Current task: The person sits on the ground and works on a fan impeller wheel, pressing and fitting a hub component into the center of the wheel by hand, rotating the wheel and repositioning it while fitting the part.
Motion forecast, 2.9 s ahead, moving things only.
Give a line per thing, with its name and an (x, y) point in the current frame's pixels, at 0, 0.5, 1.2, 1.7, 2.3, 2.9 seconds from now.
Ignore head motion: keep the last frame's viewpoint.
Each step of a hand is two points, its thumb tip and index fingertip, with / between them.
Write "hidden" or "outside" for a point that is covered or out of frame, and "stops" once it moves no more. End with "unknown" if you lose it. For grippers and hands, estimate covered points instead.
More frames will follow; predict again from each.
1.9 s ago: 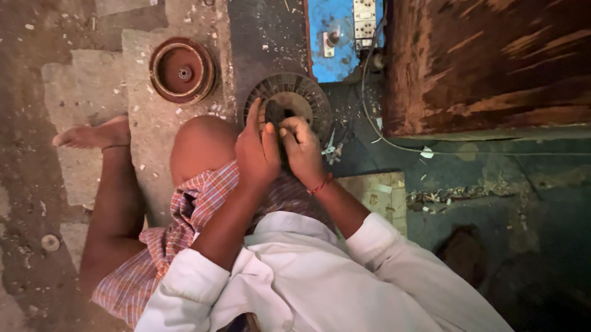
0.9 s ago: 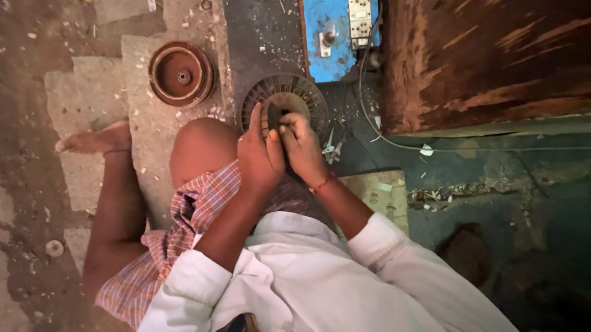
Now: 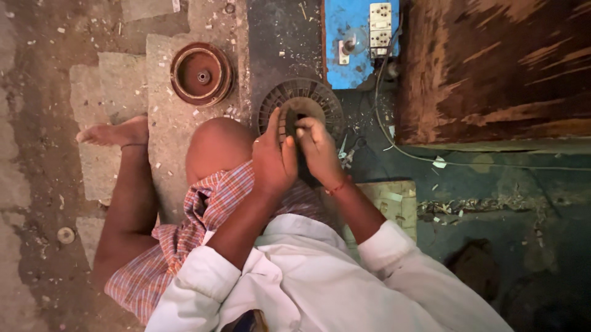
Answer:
small dark slotted metal wheel: (290, 135) (290, 134) (288, 132) (296, 132) (292, 121) (296, 121)
left hand: (293, 135)/(277, 107) (292, 135)/(277, 107) (290, 132)/(273, 106) (303, 139)/(280, 104) (301, 128)/(277, 94) (306, 129)/(282, 93)
right hand: (301, 130)/(298, 122) (302, 128)/(297, 126) (299, 135)/(298, 127) (302, 120)/(298, 115) (299, 109)/(298, 101) (305, 110)/(300, 104)

